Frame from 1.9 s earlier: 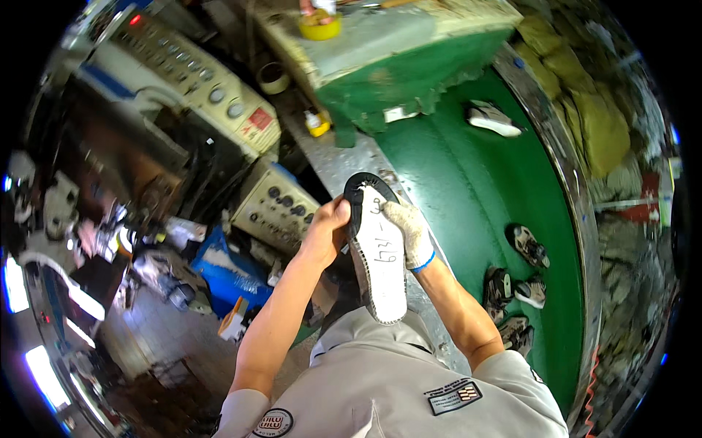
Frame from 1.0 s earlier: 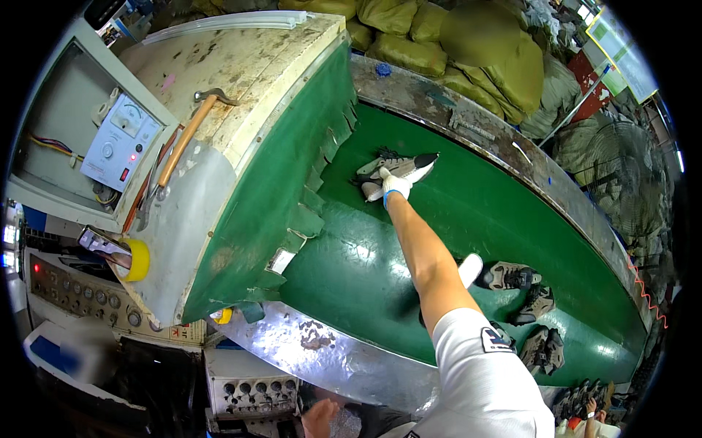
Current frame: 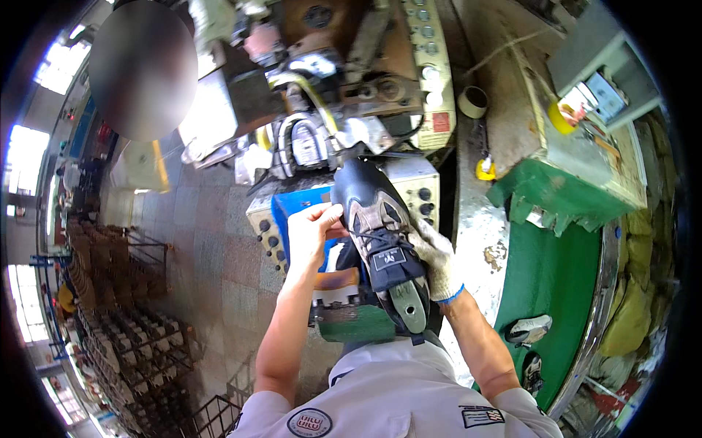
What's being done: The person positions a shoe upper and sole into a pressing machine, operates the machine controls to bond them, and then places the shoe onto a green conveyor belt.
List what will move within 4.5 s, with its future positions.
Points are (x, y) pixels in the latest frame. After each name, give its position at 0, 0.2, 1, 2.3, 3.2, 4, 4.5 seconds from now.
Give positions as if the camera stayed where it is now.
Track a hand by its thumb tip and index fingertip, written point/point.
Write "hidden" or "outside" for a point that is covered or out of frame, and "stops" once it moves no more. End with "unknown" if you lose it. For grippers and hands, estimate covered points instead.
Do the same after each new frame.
grey and black shoe on a last: (380, 239) (336, 222) (313, 193) (325, 206) (325, 206) (325, 206) hidden
grey and black shoe on a last: hidden hidden hidden (343, 269) (294, 303) (503, 317) (510, 321)
left hand: (339, 209)/(342, 206) (301, 205)/(298, 195) (292, 197)/(314, 194) (350, 289)/(331, 268) (310, 351)/(272, 343) (495, 291)/(487, 285) (436, 304)/(432, 301)
right hand: (410, 237)/(403, 215) (369, 216)/(366, 195) (341, 185)/(337, 175) (469, 254)/(461, 242) (284, 329)/(289, 287) (530, 286)/(520, 288) (524, 224)/(525, 244)

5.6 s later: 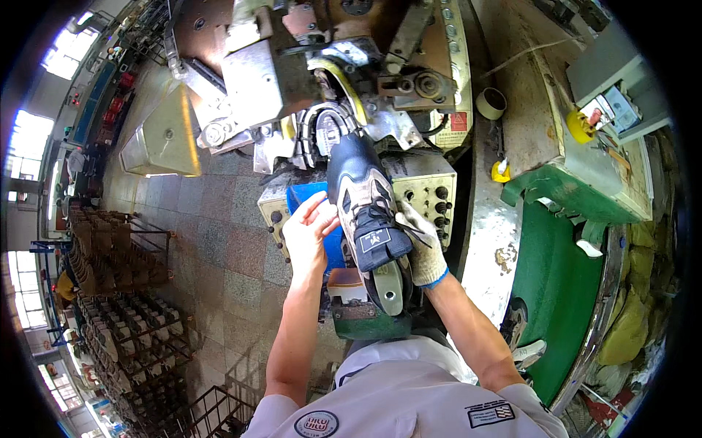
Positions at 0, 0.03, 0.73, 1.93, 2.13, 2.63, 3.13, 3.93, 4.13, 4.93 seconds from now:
grey and black shoe on a last: hidden hidden hidden hidden (357, 254) (329, 286) (419, 305) (523, 342) (529, 347) (528, 347)
grey and black shoe on a last: (367, 217) (364, 214) (337, 188) (348, 201) (348, 201) (348, 201) (348, 201) (348, 201) hidden hidden
grey and black shoe on a last: (589, 245) (589, 245) (589, 245) (589, 245) (589, 245) (589, 245) (589, 245) (589, 245) (589, 245) (571, 269)
left hand: (332, 210)/(324, 194) (328, 209)/(318, 193) (313, 186)/(337, 190) (326, 246)/(317, 240) (368, 285)/(356, 275) (322, 306)/(315, 302) (373, 292)/(379, 285) (535, 298)/(525, 295) (501, 296)/(492, 291) (485, 271)/(481, 265)
right hand: (398, 212)/(389, 198) (392, 209)/(385, 193) (362, 179)/(353, 169) (419, 199)/(409, 193) (482, 249)/(467, 237) (468, 246)/(458, 234) (466, 284)/(441, 254) (554, 313)/(541, 315) (551, 309)/(548, 318) (566, 292)/(561, 274)

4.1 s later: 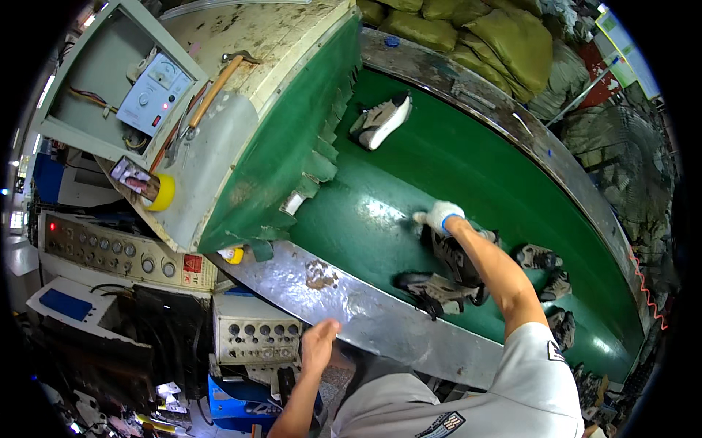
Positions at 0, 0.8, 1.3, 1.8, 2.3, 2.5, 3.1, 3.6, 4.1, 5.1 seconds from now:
grey and black shoe on a last: (383, 120) (341, 220) (231, 413) (202, 431) (198, 425) (196, 422) (197, 427) (200, 425) (197, 427) (202, 436)
left hand: (336, 325)/(335, 323) (288, 351)/(288, 343) (218, 406)/(216, 401) (204, 434)/(198, 428) (206, 423)/(206, 412) (206, 420)/(207, 409) (206, 423)/(206, 413) (210, 419)/(209, 408) (209, 418)/(207, 405) outside
right hand: (416, 218)/(434, 213) (370, 237)/(349, 229) (229, 400)/(225, 386) (198, 416)/(196, 402) (191, 408)/(189, 399) (189, 402)/(189, 396) (195, 405)/(194, 398) (197, 400)/(202, 404) (194, 397)/(201, 404) (231, 400)/(230, 390)

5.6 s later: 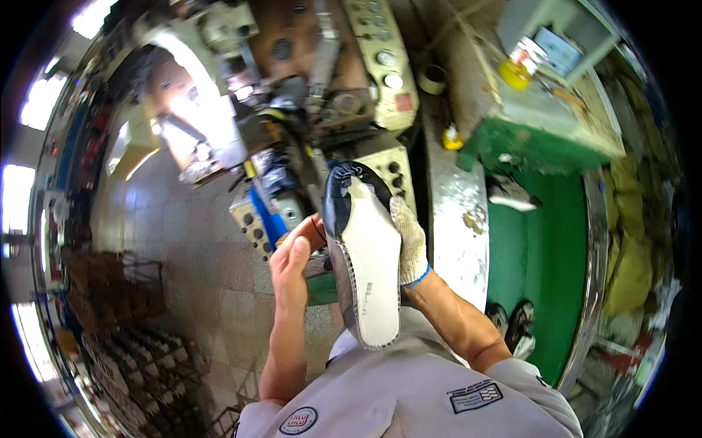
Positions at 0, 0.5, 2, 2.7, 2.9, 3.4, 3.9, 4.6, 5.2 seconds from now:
grey and black shoe on a last: (363, 254) (483, 265) hidden hidden hidden hidden hidden hidden hidden
grey and black shoe on a last: (280, 192) hidden hidden hidden hidden hidden hidden (328, 245) (301, 275)
grey and black shoe on a last: (511, 194) (511, 194) (372, 208) (283, 175) (281, 176) (282, 177) (284, 181) (273, 187) (273, 187)
left hand: (312, 238)/(318, 220) (487, 242)/(486, 233) (334, 184)/(337, 182) (257, 173)/(253, 162) (263, 180)/(278, 178) (273, 185)/(289, 180) (279, 190)/(289, 186) (332, 270)/(320, 257) (289, 295)/(282, 284)
right hand: (393, 202)/(365, 194) (504, 238)/(492, 229) (397, 197)/(383, 190) (303, 161)/(301, 149) (302, 165)/(300, 154) (306, 160)/(299, 161) (306, 166)/(302, 166) (398, 192)/(390, 178) (392, 204)/(385, 193)

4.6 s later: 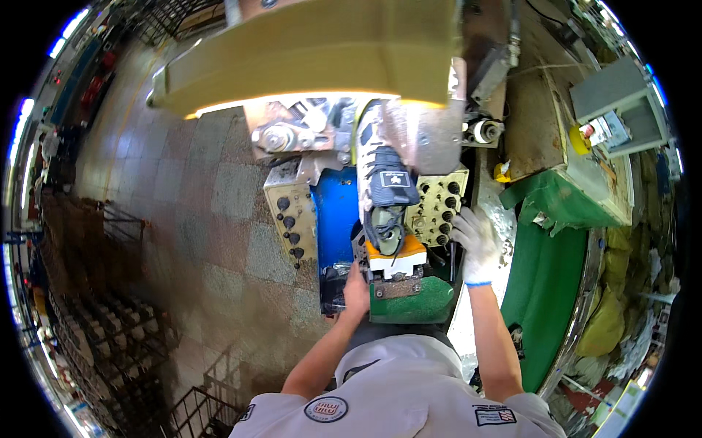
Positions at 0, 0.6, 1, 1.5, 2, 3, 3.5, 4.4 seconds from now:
grey and black shoe on a last: (360, 247) (337, 278) (428, 289) (502, 292) (516, 315) stops
grey and black shoe on a last: hidden hidden hidden (550, 228) (550, 228) (479, 236) (398, 190) (385, 182)
left hand: (364, 277)/(353, 260) (330, 304)/(321, 289) (410, 320)/(401, 293) (532, 277)/(523, 260) (480, 280)/(475, 272) (439, 203)/(440, 202) (359, 180)/(346, 160) (350, 183)/(372, 185)
right hand: (486, 224)/(476, 206) (487, 238)/(473, 222) (503, 247)/(469, 231) (557, 271)/(545, 256) (531, 244)/(537, 254) (496, 243)/(478, 225) (428, 191)/(419, 168) (409, 176)/(400, 159)

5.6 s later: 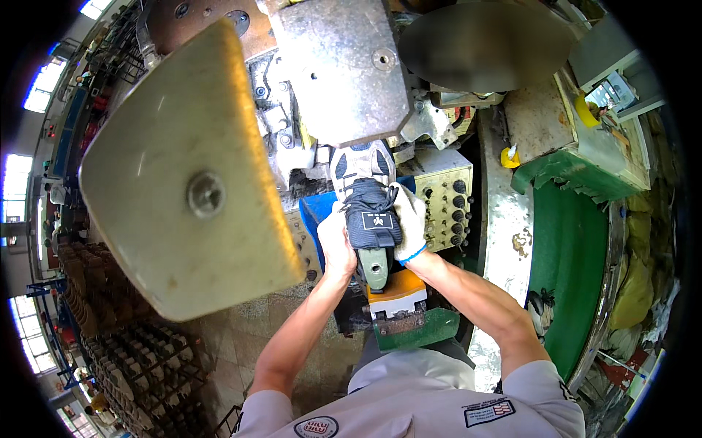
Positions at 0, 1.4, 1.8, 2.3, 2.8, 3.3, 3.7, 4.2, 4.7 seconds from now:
grey and black shoe on a last: hidden hidden hidden hidden (360, 262) (359, 281) (385, 359) (528, 322) (558, 319)
grey and black shoe on a last: (370, 214) (370, 197) (379, 209) (375, 212) (370, 218) stops
left hand: (343, 212)/(360, 208) (344, 205)/(365, 205) (350, 209)/(353, 201) (350, 210)/(359, 208) (372, 283)/(345, 276) (365, 300)/(350, 287) (355, 373)/(361, 349) (528, 306)/(519, 283) (580, 286)/(570, 287)
right hand: (391, 187)/(379, 187) (392, 176)/(384, 172) (391, 179)/(383, 176) (393, 178)/(383, 185) (486, 226)/(472, 209) (495, 249)/(484, 231) (466, 315)/(397, 285) (563, 302)/(541, 273) (578, 305)/(570, 267)

